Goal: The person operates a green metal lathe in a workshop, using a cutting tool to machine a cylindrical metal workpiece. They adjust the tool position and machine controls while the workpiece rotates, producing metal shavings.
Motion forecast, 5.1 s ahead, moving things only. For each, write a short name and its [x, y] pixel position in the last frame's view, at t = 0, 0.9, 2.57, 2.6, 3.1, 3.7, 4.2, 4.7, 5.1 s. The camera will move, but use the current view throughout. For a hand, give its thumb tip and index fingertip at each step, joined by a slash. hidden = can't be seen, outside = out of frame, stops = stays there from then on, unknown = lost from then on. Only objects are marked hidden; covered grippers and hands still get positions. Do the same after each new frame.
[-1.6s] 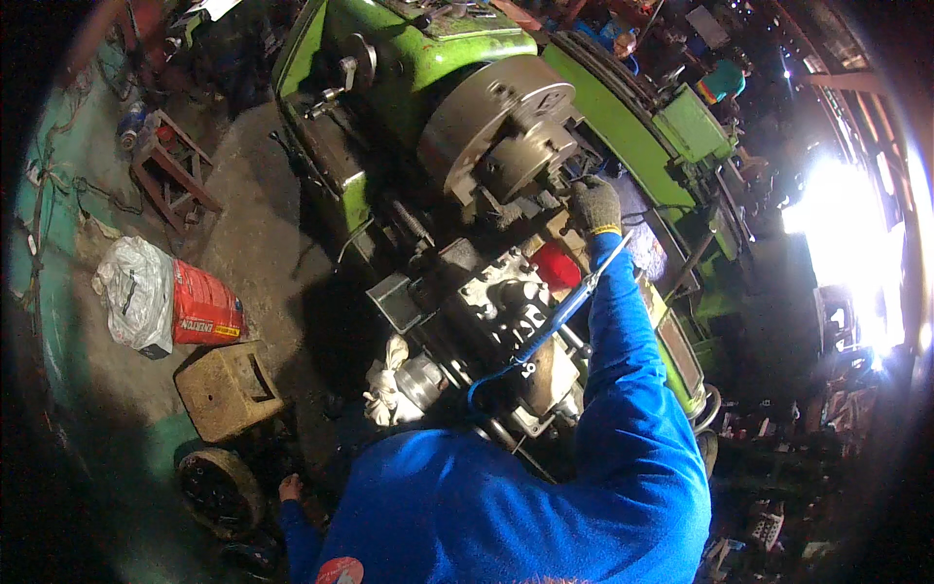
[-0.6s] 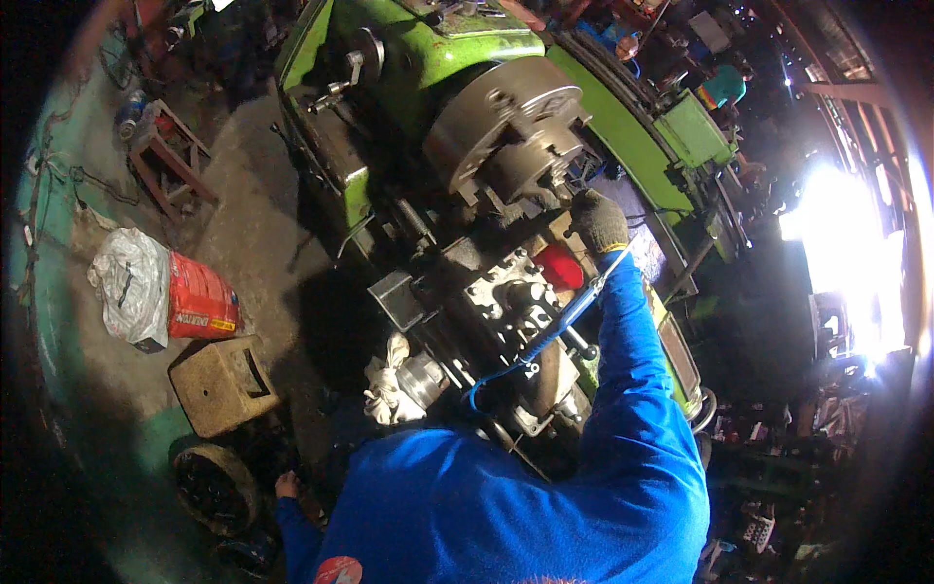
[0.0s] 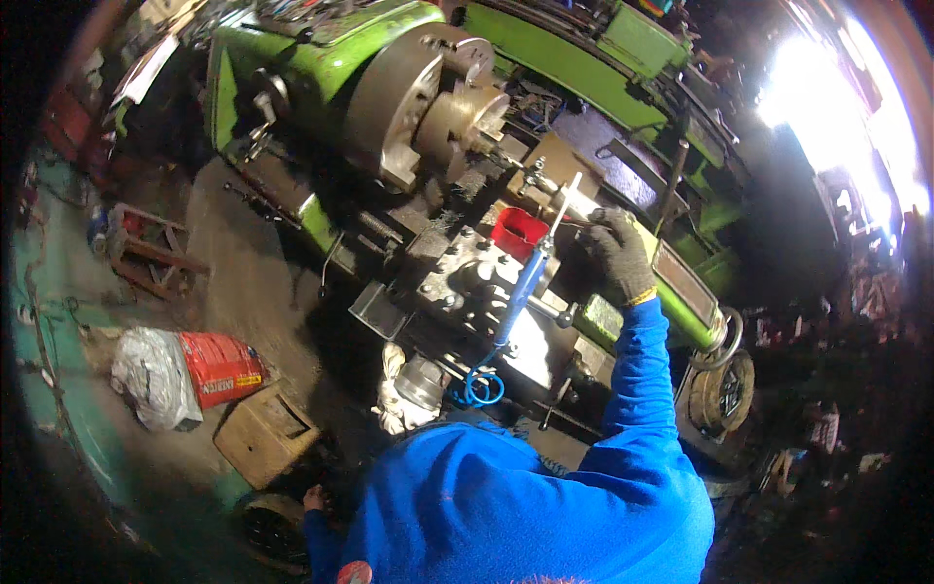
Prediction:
small red-handled brush: [575, 223] [536, 227] [518, 161] [515, 163] [513, 163] [530, 161] [527, 147] [531, 151] [546, 150]
bent metal lathe control lever with black knob: [324, 273] [324, 273] [331, 256] [329, 257] [331, 252] [328, 256] [327, 278] stops
left hand: [320, 480]/[321, 482] [309, 448]/[308, 450] [328, 230]/[335, 254] [327, 229]/[335, 254] [321, 223]/[335, 245] [337, 275]/[325, 261] [335, 317]/[323, 290] [335, 338]/[320, 321] [327, 308]/[310, 300]
right hand: [593, 229]/[593, 217] [552, 238]/[555, 220] [530, 141]/[536, 145] [531, 142]/[536, 147] [518, 152]/[527, 153] [542, 142]/[548, 149] [540, 139]/[541, 141] [544, 145]/[546, 144] [562, 142]/[559, 145]

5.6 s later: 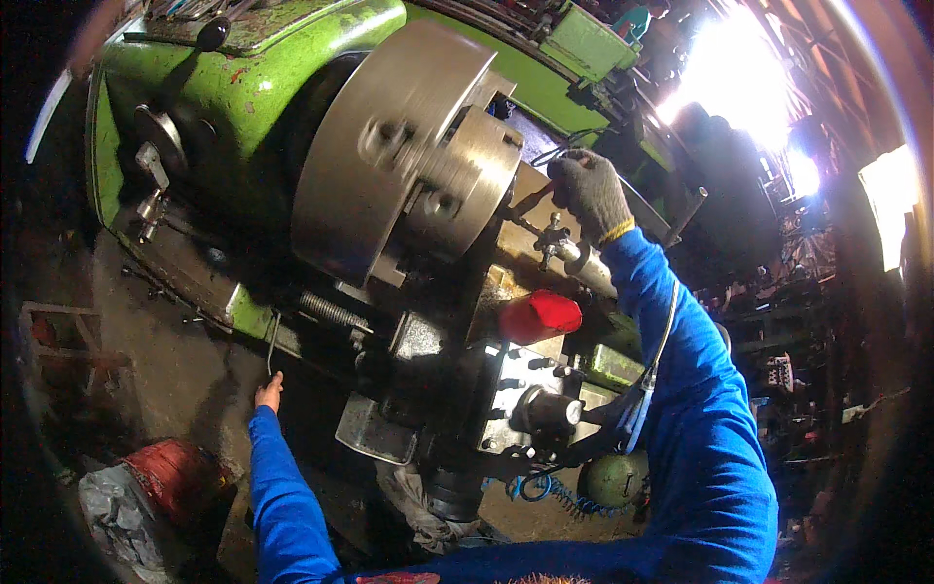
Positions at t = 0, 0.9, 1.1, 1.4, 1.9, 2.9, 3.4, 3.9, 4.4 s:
small red-handled brush: [534, 199] [558, 208] [533, 197] [530, 188] [529, 189] [527, 210] [512, 193] stops
bent metal lathe control lever with black knob: [270, 361] [277, 343] [275, 341] [277, 345] [277, 342] [271, 369] stops
left hand: [278, 371]/[277, 384] [262, 324]/[281, 341] [263, 322]/[281, 338] [272, 324]/[278, 332] [270, 321]/[274, 329] [299, 421]/[279, 409] [300, 493]/[286, 491] [307, 480]/[298, 476] [311, 485]/[301, 483]
right hand: [560, 171]/[557, 177] [571, 198]/[569, 191] [557, 186]/[552, 183] [558, 182]/[556, 182] [550, 182]/[548, 186] [561, 213]/[555, 206] [539, 175]/[540, 176] [522, 163]/[524, 160] [531, 181]/[530, 178]

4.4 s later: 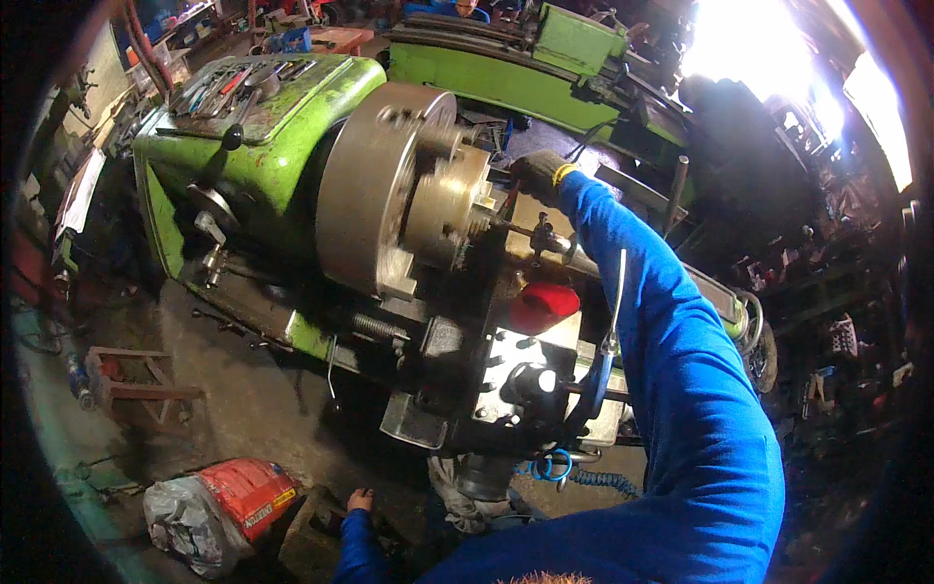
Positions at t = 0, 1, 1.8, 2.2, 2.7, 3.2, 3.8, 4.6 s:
small red-handled brush: [512, 200] [542, 193] [512, 240] [550, 200] [502, 199] [480, 205] [514, 213] [492, 201]
bent metal lathe control lever with black knob: [330, 385] [334, 371] [329, 358] [328, 357] [325, 365] stops
left hand: [372, 488]/[364, 487] [337, 377]/[330, 385] [311, 339]/[324, 348] [314, 338]/[323, 339] [337, 521]/[322, 520] [367, 562]/[351, 559] [366, 546]/[359, 545] [362, 529]/[356, 528]
right hand: [523, 186]/[523, 185] [543, 166]/[549, 173] [528, 249]/[518, 234] [570, 178]/[572, 190] [521, 178]/[519, 176] [498, 182]/[499, 185] [510, 179]/[518, 180] [509, 182]/[509, 177]

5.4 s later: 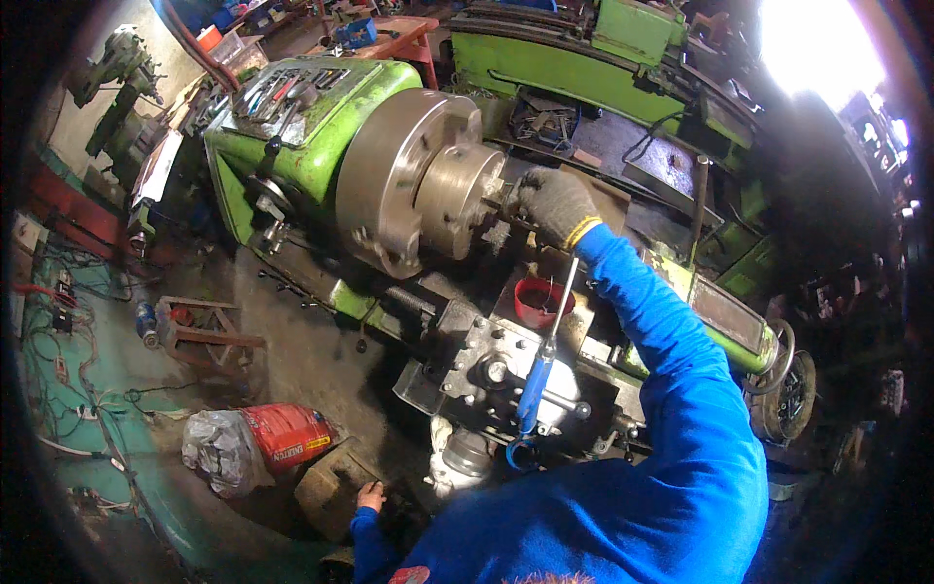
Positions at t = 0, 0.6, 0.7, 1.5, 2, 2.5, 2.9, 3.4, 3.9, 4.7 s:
small red-handled brush: [508, 213] [522, 223] [518, 222] [547, 213] [522, 192] [617, 253] [655, 307] [617, 287] [535, 193] [530, 182]
bent metal lathe control lever with black knob: [360, 330] [360, 330] [360, 330] [360, 330] [360, 330] [365, 324] [374, 349] stops
left hand: [379, 481]/[375, 481] [390, 495]/[384, 496] [393, 495]/[389, 497] [384, 444]/[376, 439] [390, 390]/[377, 381] [379, 347]/[365, 332] [394, 379]/[384, 367] [389, 384]/[383, 375] [361, 496]/[360, 496] [370, 519]/[364, 514]
right hand: [527, 190]/[533, 189] [530, 222]/[535, 214] [534, 225]/[541, 216] [565, 211]/[564, 202] [541, 177]/[542, 177] [642, 270]/[642, 264] [665, 333]/[668, 325] [618, 292]/[619, 288] [548, 195]/[541, 188] [555, 175]/[549, 174]

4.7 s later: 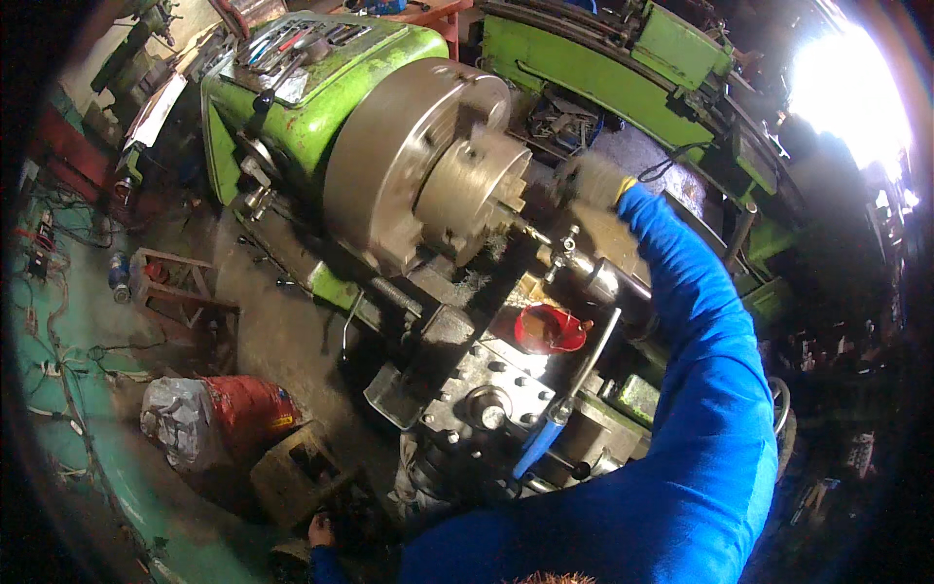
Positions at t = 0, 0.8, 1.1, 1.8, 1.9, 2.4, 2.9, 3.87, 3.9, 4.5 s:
small red-handled brush: [555, 190] hidden hidden hidden [587, 320] [587, 324] [589, 336] [564, 226] [567, 224] [553, 233]
left hand: [320, 512]/[315, 506] [337, 421]/[332, 411] [359, 413]/[355, 403] [334, 449]/[330, 444] [335, 455]/[331, 450] [344, 465]/[340, 463] [349, 462]/[348, 462] [353, 394]/[347, 388] [353, 389]/[346, 382] [350, 329]/[354, 340]
right hand: [584, 188]/[577, 185] [615, 221]/[633, 213] [600, 316]/[610, 304] [590, 318]/[592, 305] [597, 323]/[604, 307] [596, 335]/[601, 325] [604, 344]/[607, 334] [592, 209]/[597, 212] [594, 210]/[599, 210] [579, 250]/[577, 237]

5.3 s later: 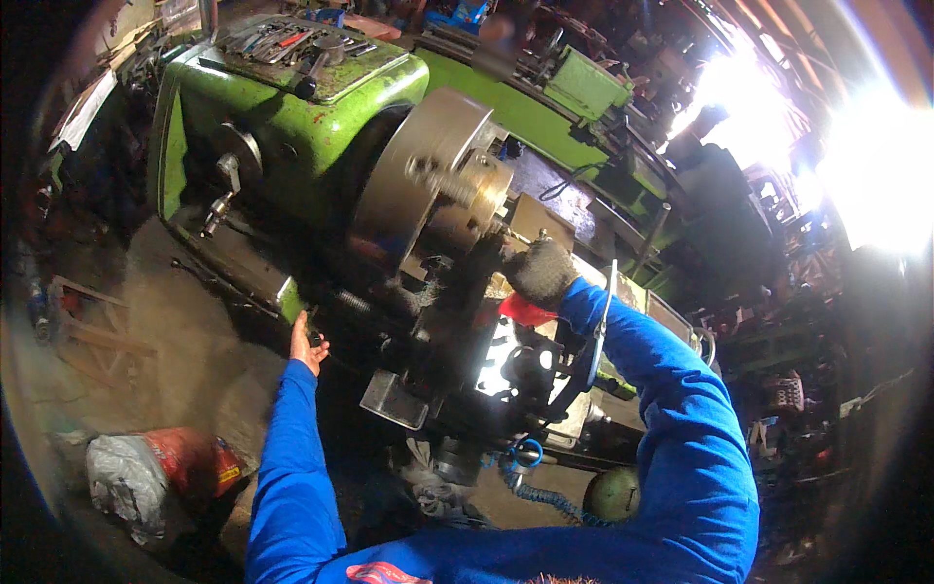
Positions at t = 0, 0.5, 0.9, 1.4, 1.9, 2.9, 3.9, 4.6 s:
small red-handled brush: [543, 225] [552, 221] [573, 292] [536, 277] [543, 297] [556, 336] hidden hidden
bent metal lathe control lever with black knob: [312, 330] [297, 339] [309, 355] [309, 355] [309, 355] [309, 355] [309, 355] [290, 353]
left hand: [299, 312]/[309, 321] [299, 333]/[287, 332] [309, 473]/[304, 477] [308, 497]/[295, 493] [325, 548]/[315, 546] [328, 550]/[319, 547] [310, 442]/[308, 429] [195, 343]/[202, 303]
right hand: [516, 271]/[510, 256] [574, 228]/[571, 226] [586, 303]/[584, 296] [545, 297]/[549, 278] [525, 326]/[524, 317] [580, 329]/[579, 320] [733, 393]/[755, 345] [263, 356]/[268, 348]

